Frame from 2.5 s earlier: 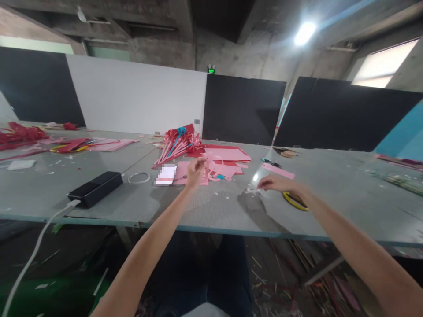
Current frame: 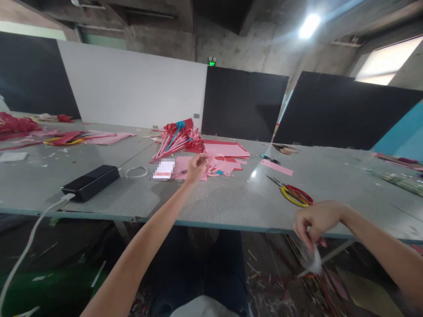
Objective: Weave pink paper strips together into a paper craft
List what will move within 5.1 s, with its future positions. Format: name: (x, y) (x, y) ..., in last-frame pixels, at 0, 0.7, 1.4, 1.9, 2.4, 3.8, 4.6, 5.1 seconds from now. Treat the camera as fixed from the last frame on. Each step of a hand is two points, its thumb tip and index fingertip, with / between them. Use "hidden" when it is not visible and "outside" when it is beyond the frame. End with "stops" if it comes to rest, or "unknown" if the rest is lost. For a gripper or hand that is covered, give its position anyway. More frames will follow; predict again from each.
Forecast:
pink paper star of strips: (211, 162) (210, 161) (211, 162) (212, 162) (211, 161) (219, 132) (213, 140) (222, 139)
thin white tape roll: (312, 258) (255, 178) (256, 181) (257, 178) stops
left hand: (207, 161)/(209, 159) (207, 161)/(208, 159) (208, 162)/(209, 160) (208, 163)/(210, 161) (207, 161)/(209, 157) (219, 128)/(222, 131) (211, 134)/(215, 135) (215, 127)/(219, 131)
right hand: (315, 248)/(317, 255) (258, 180)/(254, 178) (253, 183)/(251, 180) (283, 218)/(284, 216) (287, 220)/(285, 224) (227, 138)/(227, 139) (223, 138)/(213, 144) (248, 127)/(216, 140)

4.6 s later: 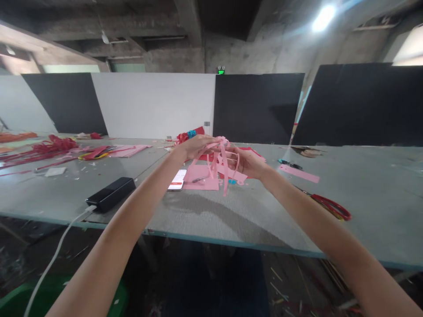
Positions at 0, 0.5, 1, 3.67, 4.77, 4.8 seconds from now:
pink paper star of strips: (223, 148) (232, 146) (227, 151) (228, 190) (233, 195) (233, 196)
right hand: (234, 146)/(223, 152) (261, 131)/(226, 148) (259, 149)/(235, 167) (231, 188)/(237, 188) (256, 179)/(259, 182) (257, 177)/(259, 180)

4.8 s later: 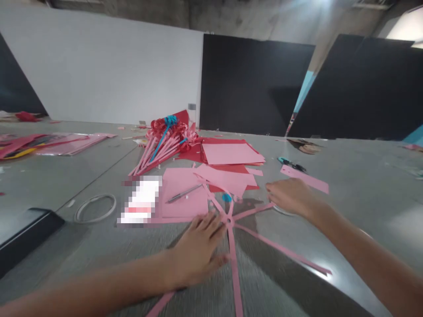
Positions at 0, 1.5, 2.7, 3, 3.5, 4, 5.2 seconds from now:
thin white tape roll: (284, 210) (284, 210) (242, 207) (228, 205) (222, 203) (232, 193) (266, 169)
left hand: (230, 257)/(230, 227) (229, 248)/(236, 227) (223, 204)/(232, 198) (220, 196)/(221, 186) (213, 185)/(211, 185) (218, 192)/(205, 195) unknown
right hand: (262, 194)/(265, 197) (205, 175)/(197, 167) unknown

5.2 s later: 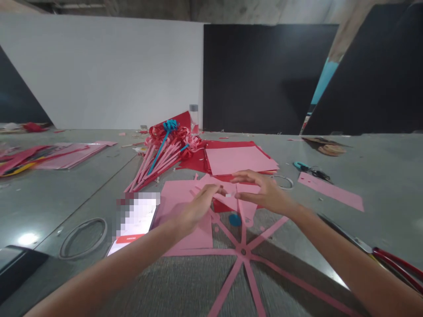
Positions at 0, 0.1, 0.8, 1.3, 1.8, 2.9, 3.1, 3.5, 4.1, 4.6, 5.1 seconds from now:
pink paper star of strips: (243, 252) (243, 252) (243, 252) (244, 248) (242, 252) (237, 240) (238, 240) (238, 240) (238, 242) stops
right hand: (238, 191)/(234, 176) (232, 187)/(230, 177) (247, 173)/(246, 174) (248, 175)/(246, 174) (249, 175)/(248, 172) (247, 176)/(251, 170) stops

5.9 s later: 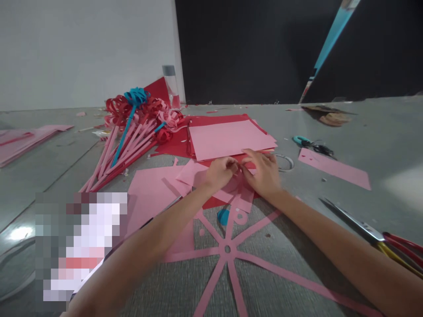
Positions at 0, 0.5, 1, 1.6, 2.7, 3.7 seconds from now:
left hand: (232, 166)/(238, 168) (231, 157)/(233, 164) (229, 159)/(236, 158) (250, 174)/(261, 171) (273, 189)/(267, 195) (261, 184)/(267, 186)
right hand: (243, 164)/(238, 153) (245, 165)/(240, 169) (278, 174)/(278, 140) (289, 196)/(276, 163) (275, 191)/(268, 156) (269, 182)/(272, 165)

